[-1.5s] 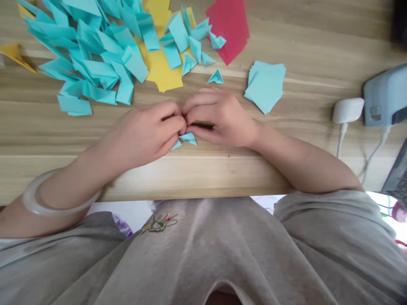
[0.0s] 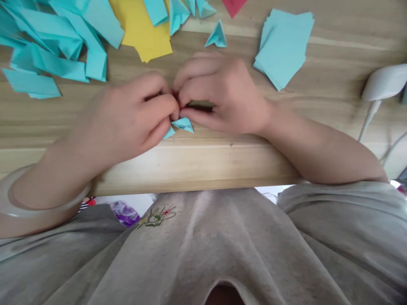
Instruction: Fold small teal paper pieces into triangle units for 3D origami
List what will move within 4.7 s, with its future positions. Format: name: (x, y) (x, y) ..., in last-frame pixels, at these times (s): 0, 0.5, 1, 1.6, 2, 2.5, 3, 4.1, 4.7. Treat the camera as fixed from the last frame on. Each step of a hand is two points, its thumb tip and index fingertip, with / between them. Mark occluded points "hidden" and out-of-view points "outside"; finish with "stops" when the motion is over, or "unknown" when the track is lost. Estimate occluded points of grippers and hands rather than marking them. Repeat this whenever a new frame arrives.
left hand: (167, 115)/(182, 119) (167, 112)/(178, 119) (159, 118)/(195, 107) (167, 114)/(182, 119) (164, 115)/(183, 114) (164, 115)/(189, 115) (168, 113)/(174, 117) stops

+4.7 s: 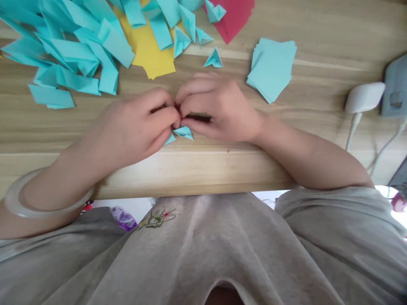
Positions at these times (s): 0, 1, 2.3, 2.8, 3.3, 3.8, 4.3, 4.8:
right hand: (182, 118)/(181, 122) (179, 114)/(178, 110) (183, 115)/(180, 114) stops

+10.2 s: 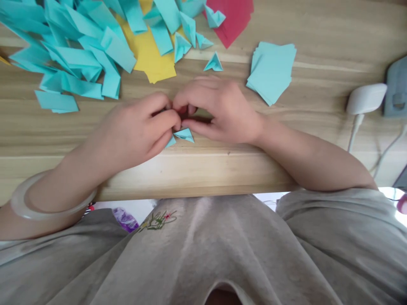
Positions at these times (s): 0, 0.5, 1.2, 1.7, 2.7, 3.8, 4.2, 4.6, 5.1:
left hand: (170, 126)/(173, 127) (170, 126)/(172, 126) (171, 126)/(174, 125) (171, 127)/(177, 125) (169, 127)/(184, 129) (171, 126)/(176, 127) (172, 125)/(175, 125) (160, 132)/(191, 122) (171, 126)/(177, 127)

